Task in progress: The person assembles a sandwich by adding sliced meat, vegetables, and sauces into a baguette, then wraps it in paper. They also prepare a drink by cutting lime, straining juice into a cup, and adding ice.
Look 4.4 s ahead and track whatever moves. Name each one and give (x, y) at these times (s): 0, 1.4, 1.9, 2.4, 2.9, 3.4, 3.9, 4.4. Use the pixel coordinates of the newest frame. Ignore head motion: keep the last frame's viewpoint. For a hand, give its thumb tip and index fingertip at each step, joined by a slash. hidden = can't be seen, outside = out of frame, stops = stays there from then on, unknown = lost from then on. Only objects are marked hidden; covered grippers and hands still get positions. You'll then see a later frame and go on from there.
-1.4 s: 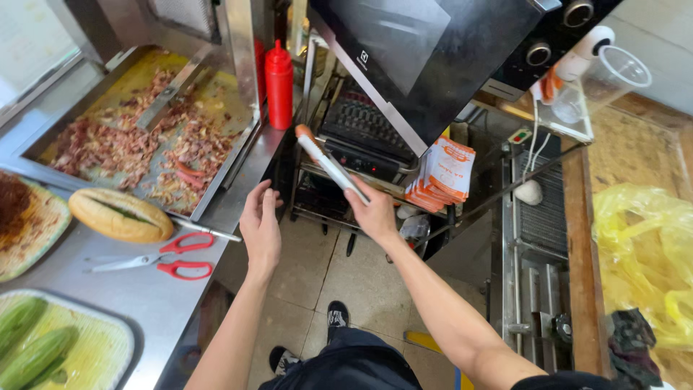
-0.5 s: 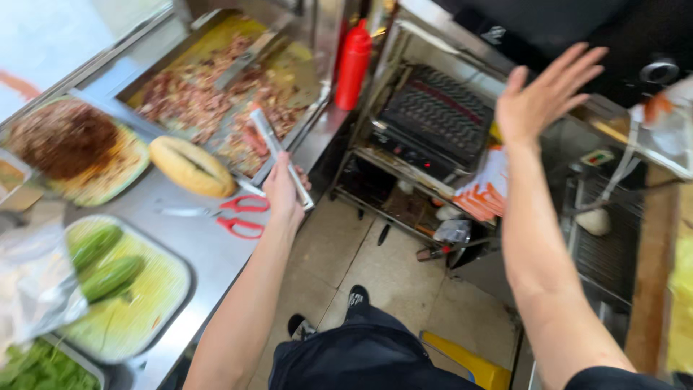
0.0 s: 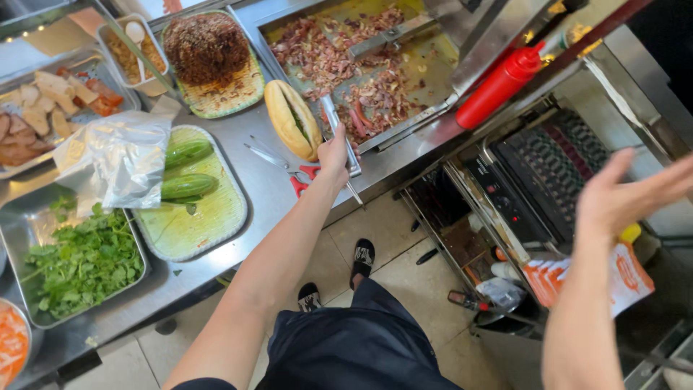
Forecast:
metal tongs: (340, 134) (319, 117) (317, 117) (321, 120) (320, 124) stops
red-handled scissors: (290, 169) (390, 175) (380, 145) (377, 129) (376, 129) (375, 128) (382, 124) (381, 126)
pink sausage piece: hidden (320, 100) (332, 91) (336, 90) (337, 95) (344, 99) (347, 96) (344, 102)
left hand: (341, 125)/(348, 141) (321, 115)/(313, 116) (323, 109)/(321, 130) (327, 109)/(328, 129) (327, 113)/(327, 133) (328, 119)/(326, 141) (323, 117)/(325, 137) (327, 117)/(332, 125)
right hand: (617, 154)/(662, 152) (406, 196)/(393, 173) (390, 152)/(377, 158) (382, 137)/(370, 144) (380, 137)/(367, 143) (381, 136)/(368, 146) (389, 130)/(374, 140) (382, 132)/(376, 147)

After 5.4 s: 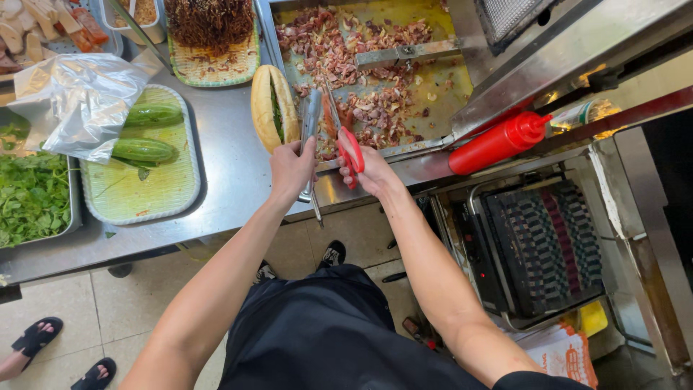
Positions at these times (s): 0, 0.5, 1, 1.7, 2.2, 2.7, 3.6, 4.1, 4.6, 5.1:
metal tongs: (309, 143) (309, 147) (331, 134) (284, 157) (369, 125) (351, 123) (338, 138) (300, 171) (336, 131) (310, 144)
red-handled scissors: (340, 130) (399, 132) stops
split baguette: (275, 109) (275, 109) (273, 111) (246, 133) (239, 125) (246, 137) (258, 133) (260, 124) (251, 132) (261, 136)
pink sausage piece: (329, 109) (337, 107) (337, 107) (337, 107) (337, 107) (315, 97) (264, 112) (264, 103) (257, 111) (269, 105)
pink sausage half: hidden (313, 117) (313, 117) (313, 117) (313, 117) (313, 117) (313, 117) (313, 117) (313, 118) (267, 139)
left hand: (313, 138)/(314, 159) (312, 150)/(314, 149) (300, 136)/(279, 121) (251, 154)/(228, 126) (268, 169)/(211, 112) (275, 177)/(214, 123) (286, 175)/(221, 127) (294, 165)/(222, 118) (276, 164)/(215, 127) (249, 168)/(228, 126)
right hand: (343, 135)/(340, 151) (393, 154)/(408, 137) (340, 162)/(344, 149) (307, 184)/(303, 171) (375, 140)/(382, 124) (366, 144)/(369, 130) (346, 159)/(357, 139) (322, 192)/(325, 168) (342, 145)/(349, 126) (334, 160)/(337, 140)

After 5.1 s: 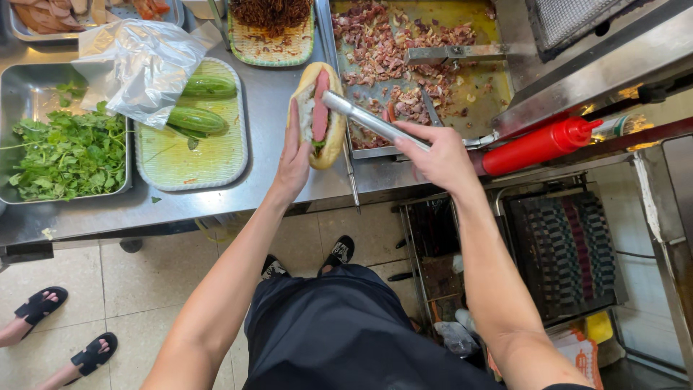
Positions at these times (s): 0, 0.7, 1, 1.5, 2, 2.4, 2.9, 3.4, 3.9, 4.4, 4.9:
metal tongs: (376, 124) (429, 138) (430, 149) (390, 158) (415, 142) (428, 124) (346, 135) (124, 185) outside outside outside
split baguette: (317, 115) (339, 114) (341, 113) (338, 101) (329, 102) (334, 109) (256, 115) (35, 131) outside outside outside
pink sausage piece: (322, 87) (342, 88) (343, 86) (334, 75) (324, 74) (331, 83) (238, 84) (5, 97) outside outside outside
pink sausage half: (319, 119) (341, 115) (343, 113) (339, 95) (329, 102) (332, 109) (259, 109) (50, 122) outside outside outside
reddish sausage strip: (386, 123) (386, 123) (386, 123) (343, 108) (333, 126) (336, 136) (287, 144) (98, 134) outside outside outside
reddish sausage strip: (391, 109) (395, 101) (388, 116) (388, 116) (388, 116) (393, 99) (272, 103) (57, 124) outside outside outside
left hand: (306, 143)/(291, 101) (334, 139)/(317, 98) (335, 138)/(318, 97) (337, 125)/(311, 85) (328, 132)/(300, 90) (335, 140)/(305, 100) (273, 160)/(220, 118) (75, 180)/outside outside outside outside
right hand: (399, 140)/(400, 122) (439, 158)/(445, 144) (440, 160)/(447, 148) (406, 176)/(412, 159) (421, 155)/(428, 142) (443, 143)/(445, 130) (366, 151)/(363, 125) (150, 210)/(145, 174) outside outside outside

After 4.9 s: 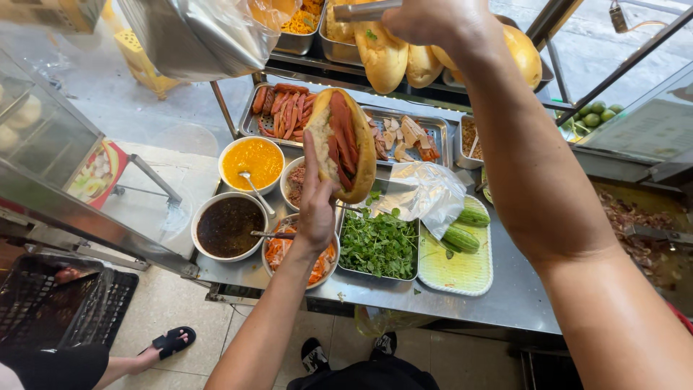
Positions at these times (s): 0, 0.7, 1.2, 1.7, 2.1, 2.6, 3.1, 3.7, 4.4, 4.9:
metal tongs: (392, 11) (426, 109) (427, 194) (418, 220) (422, 215) (430, 203) (436, 216) (343, 270) (328, 269) (321, 279)
split baguette: (342, 145) (340, 138) (345, 152) (348, 169) (357, 186) (368, 195) (375, 221) (267, 313) (248, 298) (278, 274)
pink sausage piece: (339, 110) hidden hidden (341, 140) (361, 154) (370, 161) (366, 187) hidden hidden hidden
clump of pale shredded topping: hidden (344, 93) (340, 128) (354, 177) (359, 194) (370, 214) (386, 246) (280, 333) (259, 315) (294, 293)
bunch of pickled carrot and radish: hidden hidden hidden hidden hidden hidden hidden hidden (278, 252) (268, 261)
left hand: (334, 181)/(308, 126) (335, 174)/(308, 124) (342, 185)/(313, 138) (344, 202)/(318, 159) (360, 204)/(330, 173) (366, 219)/(339, 186) (387, 260)/(342, 222) (287, 354)/(227, 325) (259, 332)/(215, 299) (292, 313)/(246, 275)
right hand: (393, 16)/(406, 11) (441, 129)/(441, 107) (441, 219)/(444, 188) (441, 244)/(443, 212) (440, 239)/(445, 211) (449, 228)/(453, 203) (465, 238)/(460, 209) (366, 282)/(355, 260) (354, 293)/(349, 267) (347, 306)/(344, 273)

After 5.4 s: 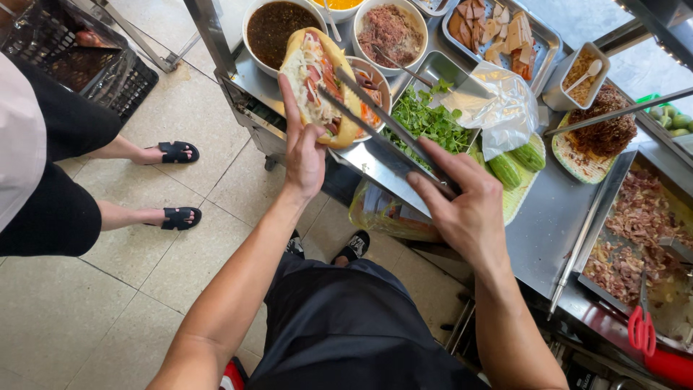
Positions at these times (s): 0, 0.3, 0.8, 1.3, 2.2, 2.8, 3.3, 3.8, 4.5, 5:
metal tongs: (392, 135) (377, 133) (429, 117) (472, 106) (492, 109) (497, 111) (446, 142) stops
split baguette: (322, 88) (284, 93) (306, 87) (389, 82) (478, 86) (443, 85) (313, 105) (274, 101) (286, 54) (314, 32)
bunch of pickled carrot and radish: (317, 67) (282, 86) (305, 79) (386, 64) (419, 67) (439, 69) (308, 88) (270, 84) (282, 43) (273, 52)
bunch of pickled carrot and radish: hidden hidden (356, 53) (389, 96) (478, 111) (446, 104) (317, 126) (279, 122) (290, 70) (318, 46)
brown-handled ladle: (327, 66) (327, 66) (327, 66) (327, 66) (327, 66) (327, 66) (327, 66) (334, 25) (394, 8) (422, 23)
left hand: (320, 130)/(280, 73) (288, 134)/(246, 79) (308, 127)/(271, 70) (384, 138)/(352, 66) (455, 88)/(447, 62) (425, 93)/(425, 61) (287, 114)/(303, 85) (263, 146)/(271, 99) (274, 85)/(286, 40) (292, 68)/(313, 15)
right hand: (412, 179)/(424, 141) (392, 157)/(397, 130) (443, 157)/(455, 124) (479, 152)/(484, 131) (526, 151)/(545, 122) (516, 155)/(525, 137) (382, 118)/(391, 94) (362, 41)/(362, 26) (472, 13)/(455, 13) (525, 47)/(505, 45)

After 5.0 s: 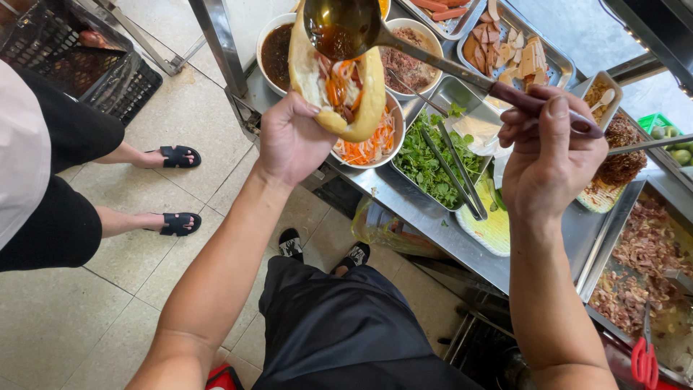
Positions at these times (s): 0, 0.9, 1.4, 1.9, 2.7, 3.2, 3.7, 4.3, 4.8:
split baguette: (337, 70) (276, 122) (345, 127) (600, 329) outside outside outside hidden hidden
bunch of pickled carrot and radish: (292, 84) (275, 102) (349, 107) hidden hidden hidden hidden hidden hidden
bunch of pickled carrot and radish: (340, 85) (278, 142) (348, 160) (601, 349) hidden hidden hidden hidden hidden
brown-handled ladle: (449, 67) (350, 76) hidden hidden hidden hidden hidden hidden hidden
left hand: (314, 108)/(336, 52) (228, 129)/(270, 108) (314, 141)/(346, 122) (587, 344)/(590, 308) outside outside outside outside outside
right hand: (559, 103)/(536, 97) (378, 127)/(381, 110) (369, 149)/(373, 136) (572, 377)/(622, 366) outside outside outside outside outside

